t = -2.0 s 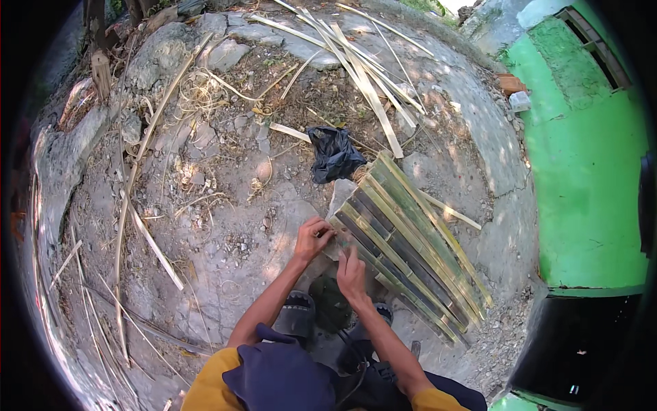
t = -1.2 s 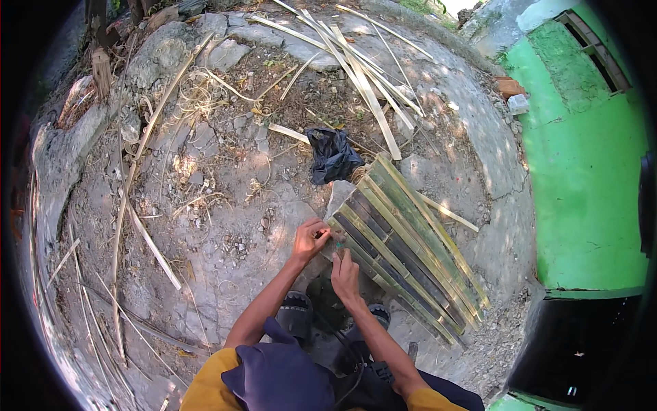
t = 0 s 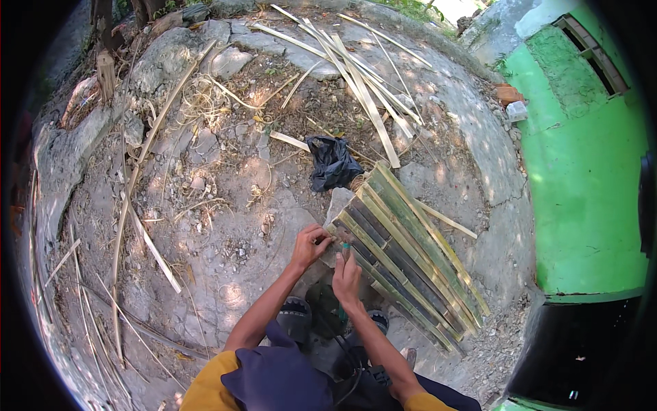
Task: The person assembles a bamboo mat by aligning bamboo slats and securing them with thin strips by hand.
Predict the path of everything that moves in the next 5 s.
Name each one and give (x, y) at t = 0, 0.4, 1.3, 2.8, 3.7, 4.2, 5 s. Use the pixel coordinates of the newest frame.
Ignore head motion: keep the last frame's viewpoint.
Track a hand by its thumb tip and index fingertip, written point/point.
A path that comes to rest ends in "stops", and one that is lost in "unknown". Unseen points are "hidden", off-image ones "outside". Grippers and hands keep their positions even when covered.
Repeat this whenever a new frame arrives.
left hand: (330, 233)/(328, 231) (332, 234)/(330, 232) (334, 241)/(313, 239) (333, 238)/(315, 244) (330, 234)/(312, 239) stops

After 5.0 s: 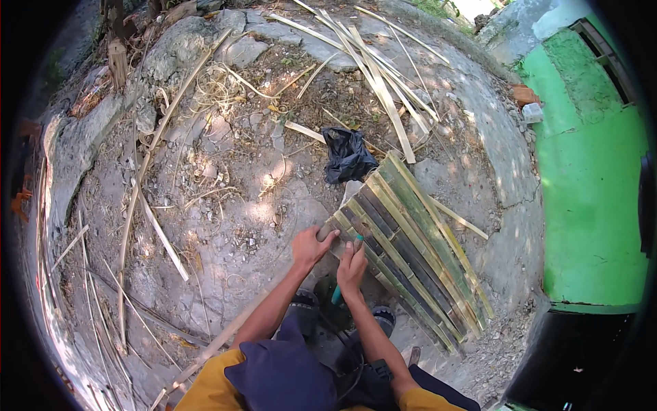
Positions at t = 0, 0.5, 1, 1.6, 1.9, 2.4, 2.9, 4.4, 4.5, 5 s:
hammer with teal handle: (349, 262) (343, 256) (358, 258) (360, 259) (345, 257) (348, 260) (350, 249) (348, 248) (347, 243) (348, 241)

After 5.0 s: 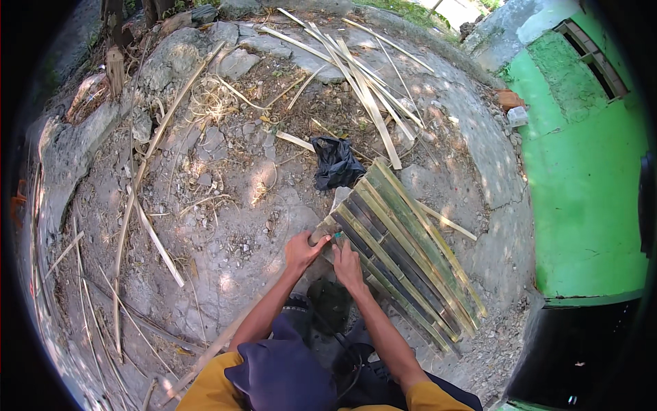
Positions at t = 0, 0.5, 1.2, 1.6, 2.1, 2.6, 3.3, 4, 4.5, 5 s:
bamboo slat mat with long crosspiece: (407, 252) (405, 254) (407, 264) (408, 265) (397, 254) (397, 254) (396, 250) (410, 265) (401, 269) (407, 260)
hammer with teal handle: (340, 247) (338, 245) (413, 259) (450, 329) (419, 352) (412, 345) (402, 336) (402, 351) stops
left hand: (330, 235)/(310, 242) (325, 237)/(308, 241) (316, 223)/(300, 235) (317, 222)/(300, 228) (264, 176)/(255, 171) (236, 223)/(233, 221) (296, 270)/(285, 259) (287, 263)/(278, 253) (285, 263)/(275, 254) (285, 267)/(276, 260)
right hand: (334, 244)/(342, 243) (329, 242)/(336, 241) (389, 250)/(397, 249) (442, 328)/(447, 327) (414, 352)/(417, 351) (419, 342)/(422, 340) (403, 338)/(409, 336) (389, 306)/(386, 298) (421, 304)/(415, 290) (442, 302)/(435, 290)

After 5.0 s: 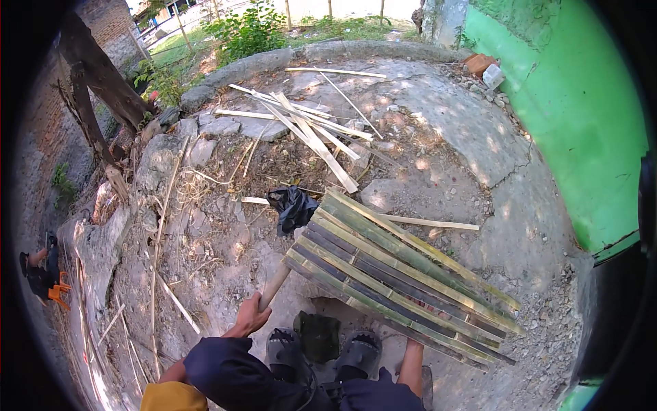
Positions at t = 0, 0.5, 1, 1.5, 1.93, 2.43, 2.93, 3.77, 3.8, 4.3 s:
bamboo slat mat with long crosspiece: (395, 275) (432, 277) (471, 283) (492, 204) (467, 125) (382, 125) (284, 166) (273, 185) (277, 187) (289, 188)
hammer with teal handle: (406, 371) (406, 371) (406, 371) (406, 371) (406, 371) (406, 371) (406, 371) (406, 371) (406, 371) (417, 395)
left hand: (267, 306)/(260, 301) (288, 308)/(279, 302) (307, 314)/(303, 311) (316, 310)/(314, 314) (314, 304)/(312, 311) (310, 298)/(311, 308) (299, 288)/(299, 301) (286, 285)/(287, 294) (288, 284)/(289, 293) (294, 277)/(290, 286)
right hand: (446, 309)/(435, 298) (485, 305)/(474, 293) (524, 277)/(509, 263) (512, 184)/(490, 177) (424, 111)/(414, 114) (390, 174)/(398, 156) (374, 273)/(375, 263) (420, 382)/(427, 374) (420, 383)/(427, 375) (425, 406)/(437, 400)

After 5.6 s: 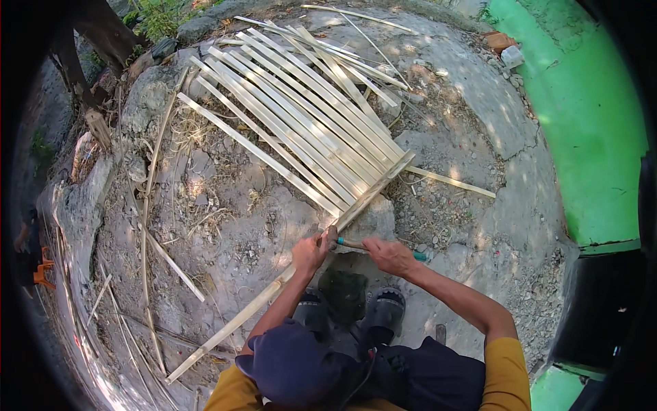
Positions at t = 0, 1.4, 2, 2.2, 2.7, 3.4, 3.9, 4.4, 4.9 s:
hammer with teal handle: (364, 247) (368, 237) (367, 230) (370, 231) (375, 232) (363, 230) (371, 230) (364, 233) (365, 231)

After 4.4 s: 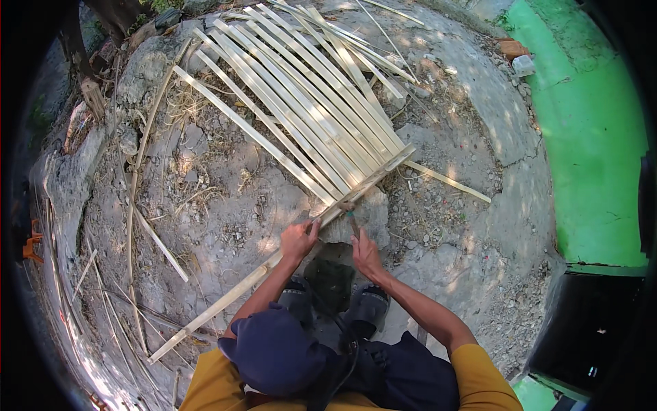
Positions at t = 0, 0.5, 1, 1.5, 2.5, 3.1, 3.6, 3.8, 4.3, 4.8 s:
hammer with teal handle: (355, 225) (356, 223) (359, 222) (358, 218) (435, 324) (427, 317) stops
left hand: (319, 219)/(312, 227) (319, 219)/(312, 226) (319, 218)/(314, 223) (320, 217)/(314, 223) (291, 184)/(292, 188) (291, 149)/(294, 147) (287, 135)/(293, 135) (284, 127)/(291, 127) (288, 133)/(283, 126) (288, 131)/(285, 125)
right hand: (354, 234)/(358, 231) (356, 232)/(361, 229) (360, 229)/(365, 226) (361, 229)/(368, 227) (429, 323)/(433, 316) (429, 295)/(430, 285) (389, 170)/(391, 157) (378, 121)/(385, 113) (364, 105)/(366, 110) (359, 109)/(370, 109)

